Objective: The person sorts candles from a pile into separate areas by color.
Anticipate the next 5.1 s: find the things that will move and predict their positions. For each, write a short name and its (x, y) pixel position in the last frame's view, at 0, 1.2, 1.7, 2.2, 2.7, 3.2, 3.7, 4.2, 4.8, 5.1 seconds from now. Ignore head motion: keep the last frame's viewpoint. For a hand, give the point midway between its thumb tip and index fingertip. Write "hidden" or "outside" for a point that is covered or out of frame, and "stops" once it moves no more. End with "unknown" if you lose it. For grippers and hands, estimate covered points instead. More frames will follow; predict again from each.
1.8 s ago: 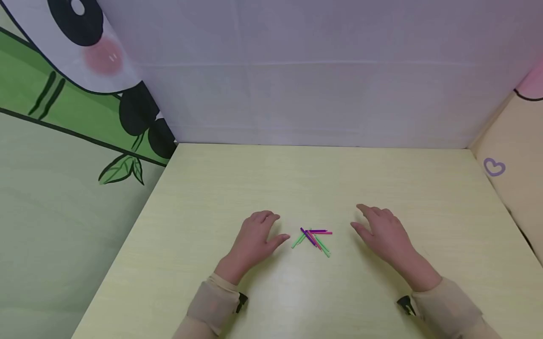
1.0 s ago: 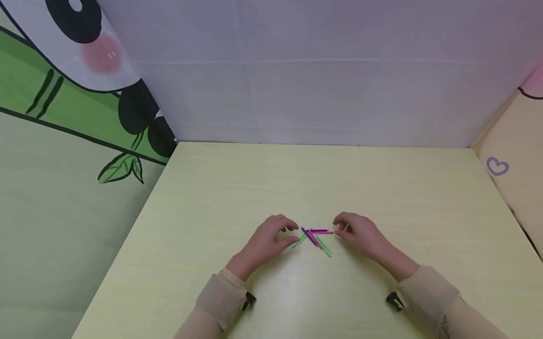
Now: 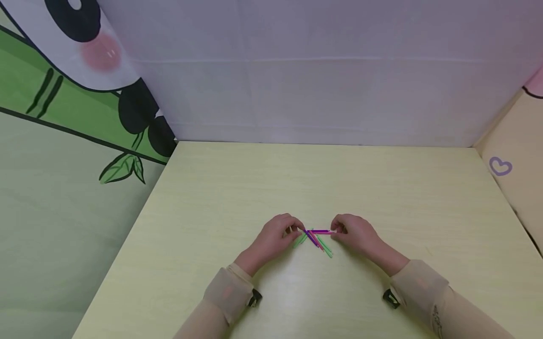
pink candle: (324, 234) (321, 237) (324, 235) (328, 231) (327, 227) (326, 222) (325, 214) (323, 211) (322, 206) (323, 201)
pink candle: (317, 241) (317, 241) (315, 245) (316, 248) (316, 249) (315, 250) (313, 250) (312, 251) (316, 249) (319, 245)
left hand: (295, 231) (302, 234) (303, 235) (304, 238) (304, 240) (302, 241) (301, 239) (298, 240) (300, 243) (302, 241)
right hand: (325, 233) (323, 237) (326, 235) (327, 232) (327, 228) (327, 223) (325, 216) (324, 213) (323, 208) (323, 202)

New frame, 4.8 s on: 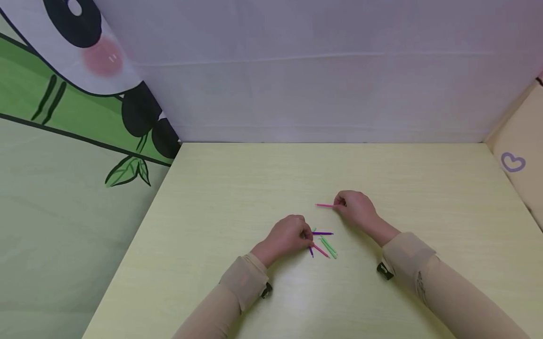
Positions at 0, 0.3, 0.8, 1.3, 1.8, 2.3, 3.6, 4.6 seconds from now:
pink candle: (320, 250) (323, 246) (326, 242) (323, 244) (321, 246) (321, 245) (322, 224) (318, 215)
left hand: (305, 243) (307, 241) (309, 237) (306, 242) (304, 244) (304, 242) (305, 224) (302, 214)
right hand: (327, 207) (328, 201) (328, 196) (326, 200) (324, 203) (324, 204) (331, 208) (327, 226)

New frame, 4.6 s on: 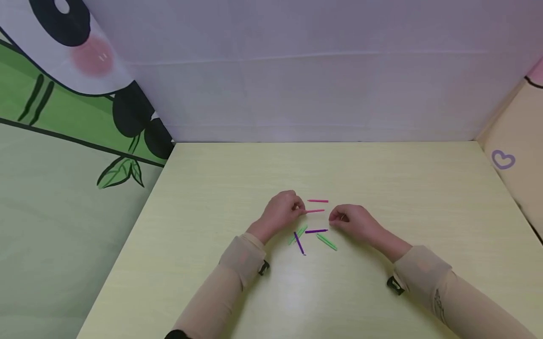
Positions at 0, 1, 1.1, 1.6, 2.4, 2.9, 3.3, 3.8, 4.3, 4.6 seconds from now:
pink candle: (314, 211) (310, 211) (310, 211) (319, 199) (321, 190) (318, 199) (315, 209) (318, 200) (320, 196) (321, 196)
purple candle: (316, 231) (316, 231) (316, 231) (319, 226) (324, 215) (319, 226) (312, 237) (318, 227) (322, 221) (322, 219)
left hand: (298, 211) (293, 211) (293, 210) (303, 198) (305, 189) (302, 197) (298, 207) (302, 199) (304, 195) (305, 195)
right hand: (322, 222) (311, 235) (311, 235) (320, 223) (324, 214) (319, 224) (313, 236) (319, 226) (322, 220) (322, 220)

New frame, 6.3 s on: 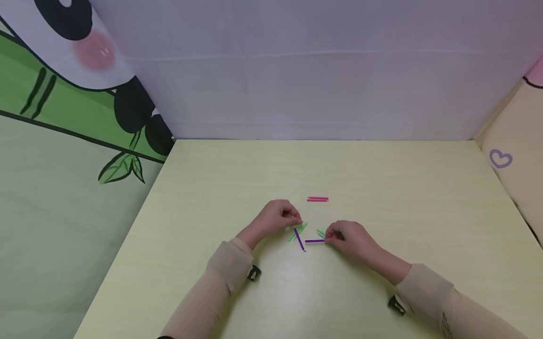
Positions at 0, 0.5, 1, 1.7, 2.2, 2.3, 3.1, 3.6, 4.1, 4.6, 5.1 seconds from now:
purple candle: (316, 241) (317, 250) (317, 257) (311, 270) stops
left hand: (293, 221) (293, 222) (292, 225) (288, 230) stops
right hand: (318, 240) (318, 249) (317, 256) (313, 268) stops

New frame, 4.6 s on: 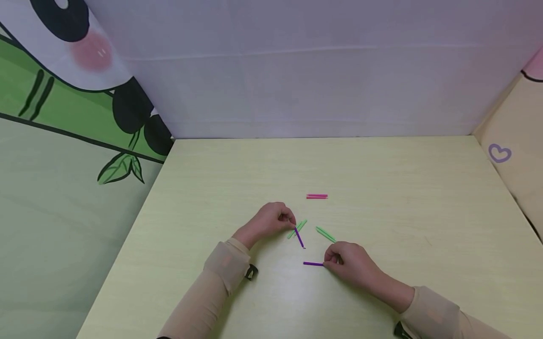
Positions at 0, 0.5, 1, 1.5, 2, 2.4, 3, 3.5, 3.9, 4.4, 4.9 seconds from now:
purple candle: (299, 236) (301, 238) (303, 241) (303, 242) (303, 242) (308, 240) (311, 237) (312, 238) (311, 241) (313, 246) (316, 252)
left hand: (287, 226) (288, 227) (290, 228) (294, 229) (294, 231) (293, 232) (294, 231) (294, 233) (295, 235) (295, 241) (298, 248)

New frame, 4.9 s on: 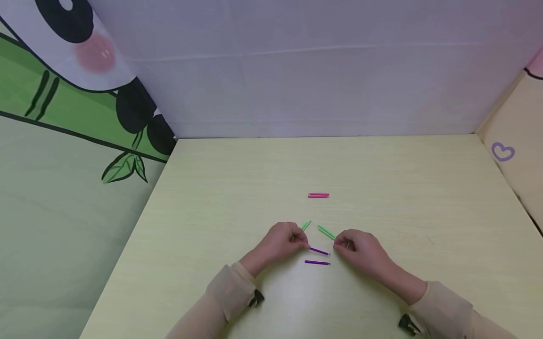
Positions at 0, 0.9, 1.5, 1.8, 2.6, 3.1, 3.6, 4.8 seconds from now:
left hand: (300, 246) (302, 250) (302, 253) (301, 253) (300, 257) (300, 257) (299, 256) (298, 250)
right hand: (327, 246) (330, 236) stops

